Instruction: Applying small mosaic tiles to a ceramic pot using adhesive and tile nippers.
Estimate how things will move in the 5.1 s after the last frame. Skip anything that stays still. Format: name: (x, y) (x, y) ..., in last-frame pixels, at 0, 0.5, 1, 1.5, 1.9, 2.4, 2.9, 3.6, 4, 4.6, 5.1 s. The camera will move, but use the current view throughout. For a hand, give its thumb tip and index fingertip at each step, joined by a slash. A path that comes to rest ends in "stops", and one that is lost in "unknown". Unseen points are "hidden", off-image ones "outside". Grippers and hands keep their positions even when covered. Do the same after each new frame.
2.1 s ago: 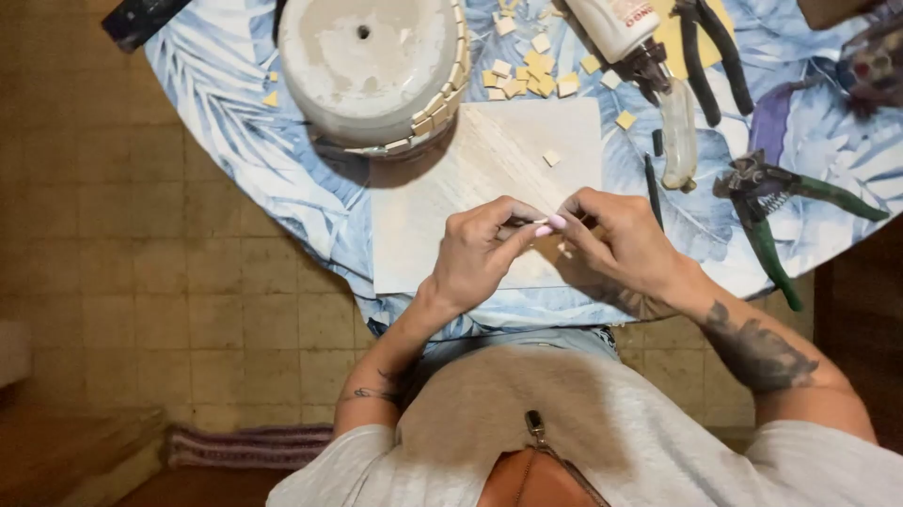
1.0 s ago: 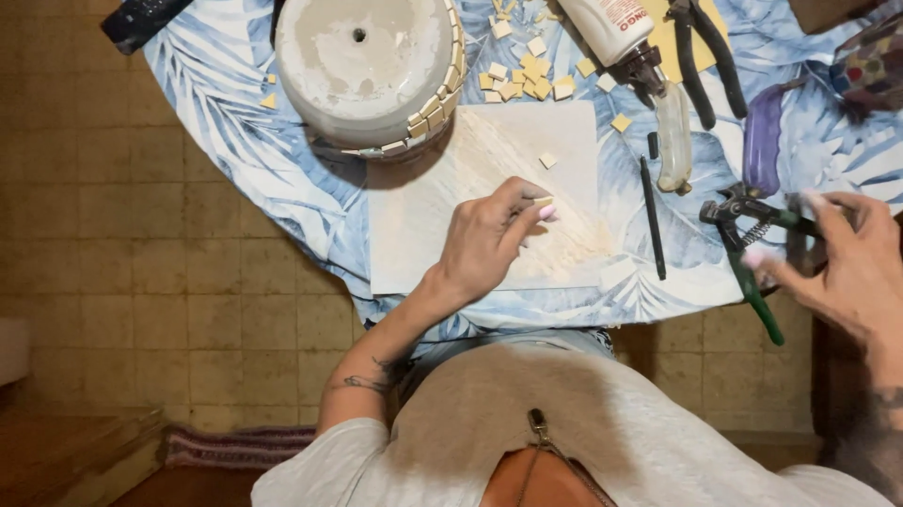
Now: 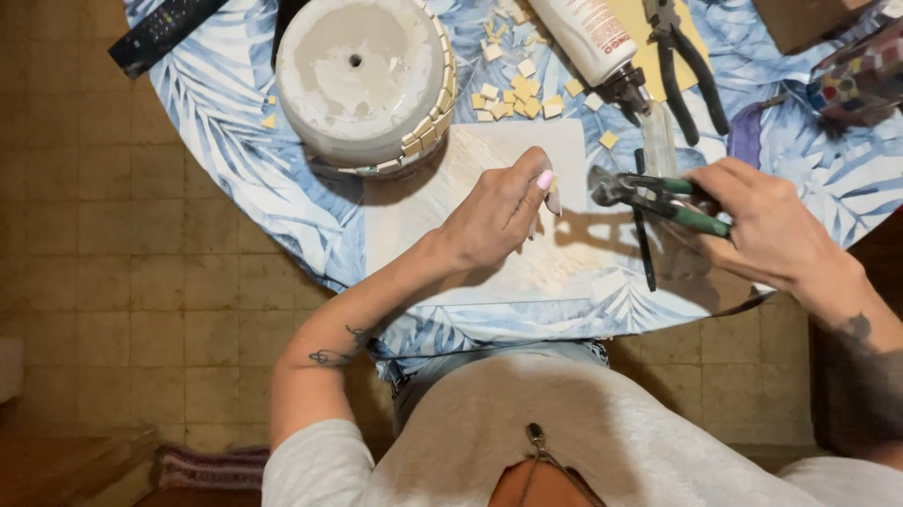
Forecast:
green-handled tile nippers: (646, 196) (674, 179) (697, 178) (697, 169) (696, 168) (698, 168) (699, 166) (692, 166) (688, 168) stops
small yellow mosaic tile: (552, 183) (625, 161) (652, 160) (649, 151) (647, 153) (647, 152) (646, 151) (639, 152) (634, 154) stops
left hand: (549, 177)/(541, 193) (625, 154)/(607, 170) (654, 151)/(629, 168) (648, 147)/(625, 170) (647, 145)/(629, 170) (649, 142)/(623, 168) (648, 140)/(630, 167) (640, 142)/(620, 169) (635, 143)/(627, 165) (632, 140)/(619, 164) (631, 142)/(613, 165)
right hand: (688, 218)/(684, 181) (728, 214)/(707, 163) (737, 211)/(723, 164) (742, 199)/(724, 170) (745, 199)/(727, 157) (739, 188)/(728, 174) (735, 198)/(729, 177) (726, 184)/(725, 185) (737, 197)/(716, 160) (724, 185)/(716, 170) (722, 196)/(707, 167)

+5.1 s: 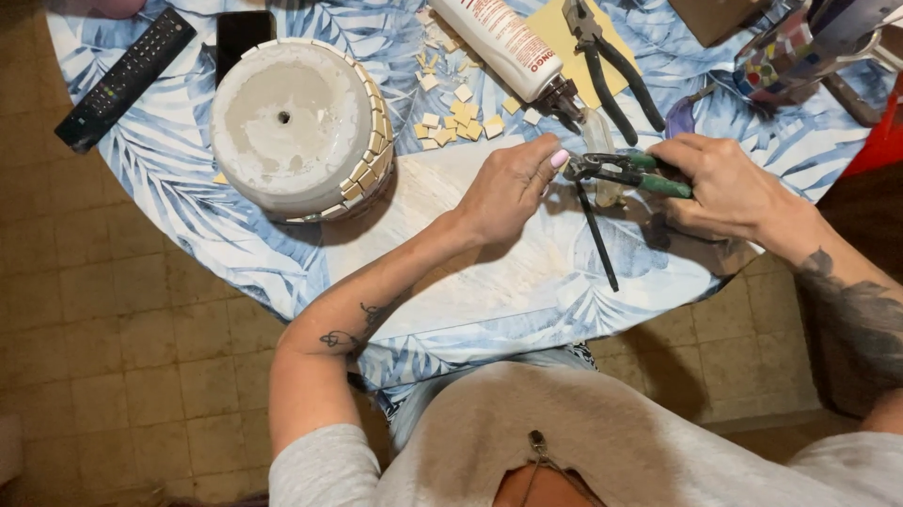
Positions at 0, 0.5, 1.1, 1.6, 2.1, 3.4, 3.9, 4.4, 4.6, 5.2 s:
green-handled tile nippers: (621, 169) (622, 172) (623, 172) (622, 170) (701, 154) (724, 168) stops
small yellow mosaic tile: (564, 165) (566, 169) (565, 171) (565, 171) (554, 156) hidden (488, 250) (483, 246) (491, 237) hidden
left hand: (561, 156)/(552, 177) (563, 160)/(557, 181) (562, 164)/(563, 182) (561, 163)/(557, 186) (556, 173)/(543, 198) (494, 259)/(472, 241) (497, 257)/(491, 237) (490, 258)/(478, 235) (489, 291)/(480, 253) (500, 339)/(479, 268)
right hand: (667, 189)/(650, 163) (670, 189)/(653, 166) (671, 190)/(650, 166) (665, 190)/(651, 161) (701, 193)/(738, 166) (507, 213)/(501, 210) (494, 242)/(509, 211) (488, 239)/(496, 267) (494, 233)/(513, 239) (453, 214)/(467, 209)

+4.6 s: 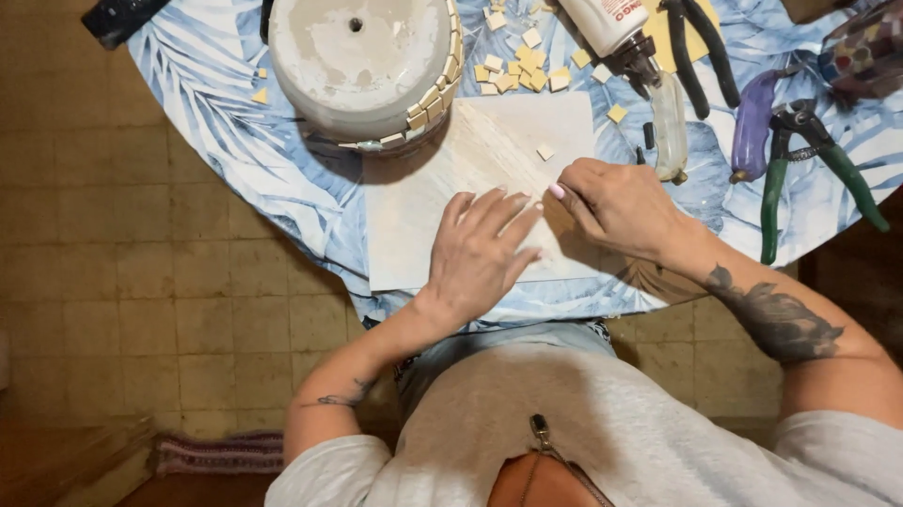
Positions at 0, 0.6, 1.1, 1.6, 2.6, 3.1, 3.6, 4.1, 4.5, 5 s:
left hand: (541, 249)/(540, 209) (544, 300)/(531, 226) (547, 302)/(532, 229) (547, 296)/(533, 225) (547, 294)/(533, 227) (546, 294)/(532, 227) (550, 301)/(533, 223) stops
right hand: (557, 189)/(574, 199) (508, 167)/(522, 164) (485, 138)/(500, 139) (572, 160)/(595, 175) (547, 192)/(553, 190) (553, 201)/(567, 193) (475, 114)/(500, 124) (496, 140)/(510, 145) (573, 217)/(583, 215) (567, 217)/(581, 214)

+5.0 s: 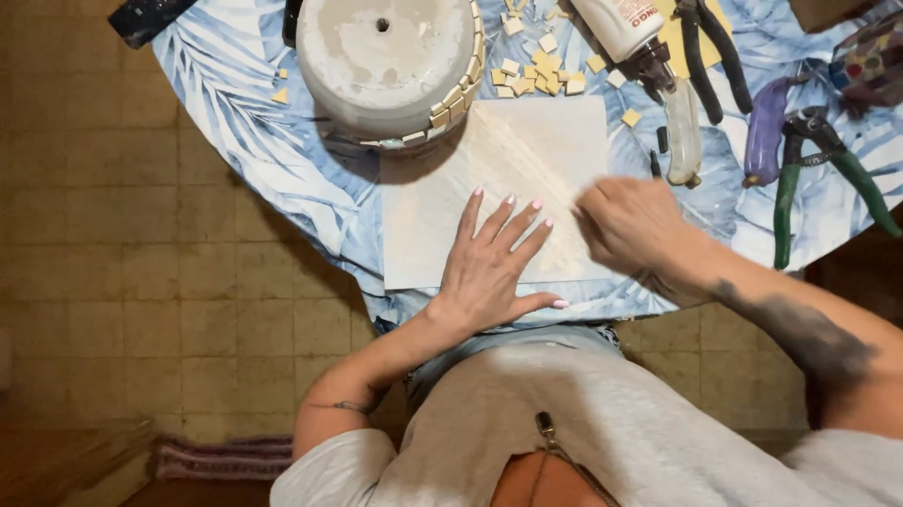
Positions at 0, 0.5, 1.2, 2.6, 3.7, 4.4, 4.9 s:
left hand: (568, 304)/(552, 225) (562, 304)/(549, 226) (568, 304)/(552, 223) (568, 303)/(553, 222) (580, 207)/(589, 166) (588, 220)/(584, 178) (573, 214)/(576, 189)
right hand: (582, 217)/(596, 215) (535, 171)/(550, 169) (580, 217)/(596, 210) (562, 196)/(574, 192) (602, 175)/(603, 224) (596, 177)/(602, 222) (587, 194)/(600, 226)

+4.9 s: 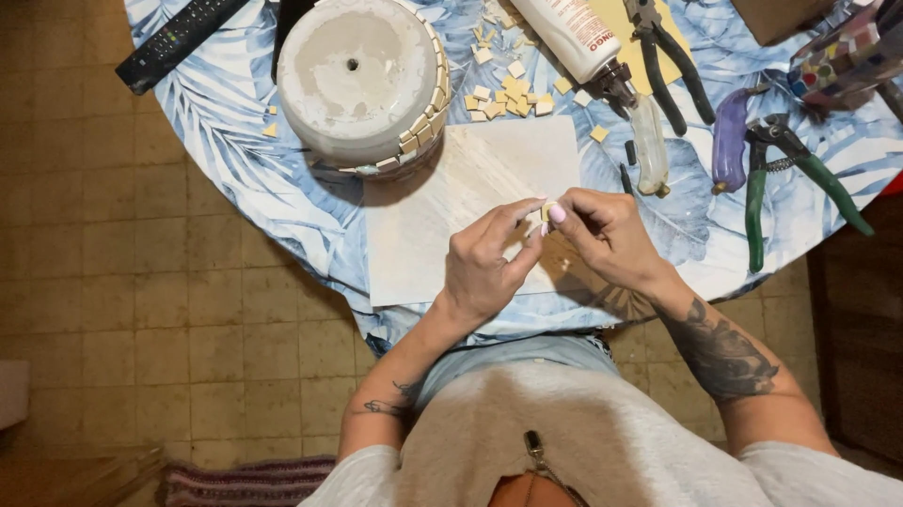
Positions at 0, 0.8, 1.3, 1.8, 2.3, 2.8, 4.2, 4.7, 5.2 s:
left hand: (538, 227)/(538, 203) (544, 307)/(527, 240) (545, 311)/(526, 240) (545, 312)/(529, 239) (540, 266)/(538, 212) (526, 229)/(543, 187) (544, 304)/(526, 242) (546, 313)/(527, 241) (548, 315)/(529, 239)
right hand: (551, 208)/(567, 237) (507, 186)/(519, 182) (474, 150)/(484, 150) (485, 162)/(493, 161) (560, 222)/(570, 226) (551, 205)/(558, 225) (469, 152)/(480, 151) (519, 198)/(531, 194) (562, 235)/(574, 233)

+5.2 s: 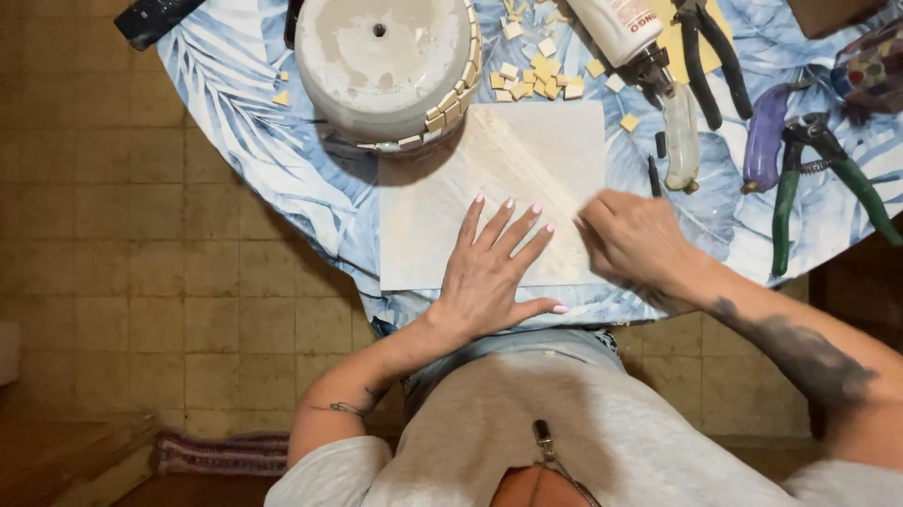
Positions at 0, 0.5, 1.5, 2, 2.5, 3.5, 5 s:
left hand: (568, 309)/(554, 230) (563, 307)/(550, 230) (566, 311)/(550, 234) (583, 245)/(574, 188) (576, 225)/(596, 188) (572, 227)/(584, 199) (563, 301)/(553, 231)
right hand: (585, 227)/(598, 225) (571, 218)/(581, 215) (489, 125)/(496, 123) (606, 207)/(613, 232) (595, 195)/(600, 230) (588, 198)/(598, 228) (587, 225)/(600, 228)

